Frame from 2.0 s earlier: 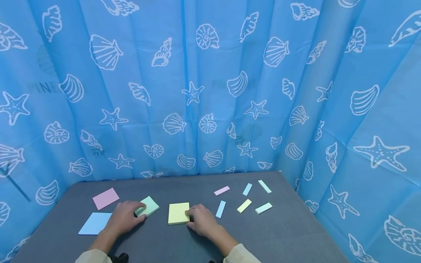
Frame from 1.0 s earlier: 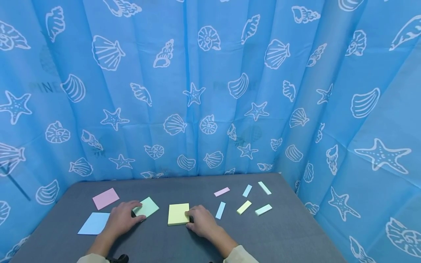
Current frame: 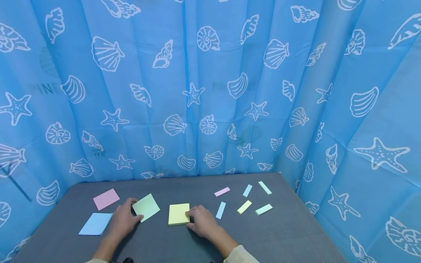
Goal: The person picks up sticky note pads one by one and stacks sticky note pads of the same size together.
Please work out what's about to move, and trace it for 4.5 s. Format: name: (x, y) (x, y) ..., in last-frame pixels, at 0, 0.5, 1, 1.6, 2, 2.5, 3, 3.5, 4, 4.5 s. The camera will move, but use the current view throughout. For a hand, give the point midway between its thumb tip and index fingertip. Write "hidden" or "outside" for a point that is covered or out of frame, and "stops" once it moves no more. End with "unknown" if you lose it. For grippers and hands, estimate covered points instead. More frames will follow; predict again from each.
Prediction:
green square sticky note pad: (146, 207) (148, 207) (157, 208) (171, 213) (176, 213) stops
left hand: (143, 209) (143, 206) (153, 207) (167, 209) (176, 213) (179, 220) (178, 220) (177, 223) stops

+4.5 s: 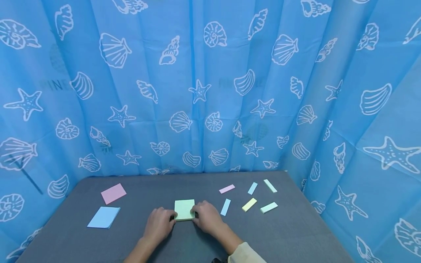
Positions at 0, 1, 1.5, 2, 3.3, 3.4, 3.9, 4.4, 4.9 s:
blue square sticky note pad: (104, 217) (104, 217) (104, 217) (104, 217) (109, 214) (112, 214) (130, 210) (146, 207) (148, 208)
left hand: (181, 220) (178, 219) (161, 213) (144, 215) (119, 219) (121, 219) (139, 215) (154, 213) (154, 211)

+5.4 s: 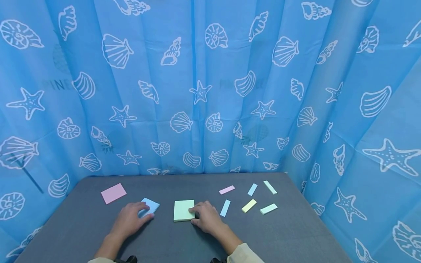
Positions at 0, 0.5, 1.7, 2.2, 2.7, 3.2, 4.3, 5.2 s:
blue square sticky note pad: (148, 207) (147, 209) (152, 205) (162, 204) (173, 207) (178, 207) (184, 210) (184, 209)
left hand: (155, 213) (148, 213) (150, 205) (161, 203) (171, 205) (180, 209) (185, 217) (184, 218)

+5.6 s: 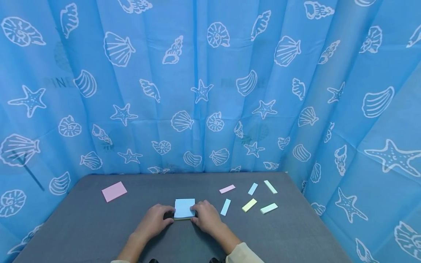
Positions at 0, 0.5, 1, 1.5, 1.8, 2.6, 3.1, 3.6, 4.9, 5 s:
pink square sticky note pad: (114, 191) (114, 191) (114, 191) (115, 191) (115, 191) (128, 197) (138, 201) (144, 206) stops
left hand: (179, 216) (156, 206) (141, 198) (131, 200) (128, 201) (139, 209) (150, 215) (157, 221) (151, 214) (151, 214)

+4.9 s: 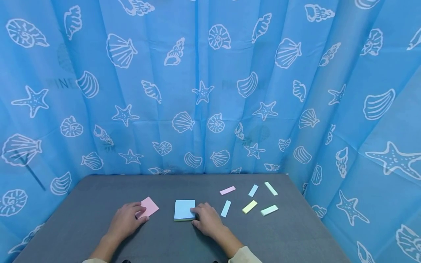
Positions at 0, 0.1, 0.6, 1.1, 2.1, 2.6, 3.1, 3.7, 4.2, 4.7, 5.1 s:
pink square sticky note pad: (147, 207) (147, 208) (148, 207) (148, 207) (146, 207) (145, 208) (145, 207) (151, 203) (168, 204) (178, 206) (180, 206)
left hand: (151, 215) (151, 215) (151, 215) (150, 213) (148, 213) (144, 212) (143, 208) (147, 202) (164, 202) (176, 203) (183, 213)

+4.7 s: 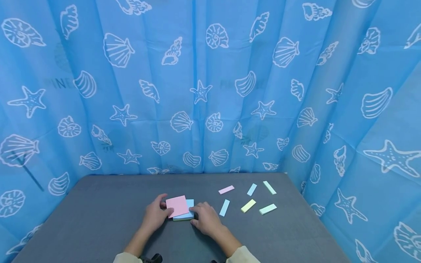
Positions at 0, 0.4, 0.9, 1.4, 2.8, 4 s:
pink square sticky note pad: (177, 206) (179, 206) (182, 206) (184, 208) (183, 208) (183, 191)
left hand: (174, 203) (182, 212) (183, 214) (184, 214) (182, 215) (183, 199)
right hand: (194, 215) (193, 215) (192, 214) (193, 216) (194, 215) (193, 197)

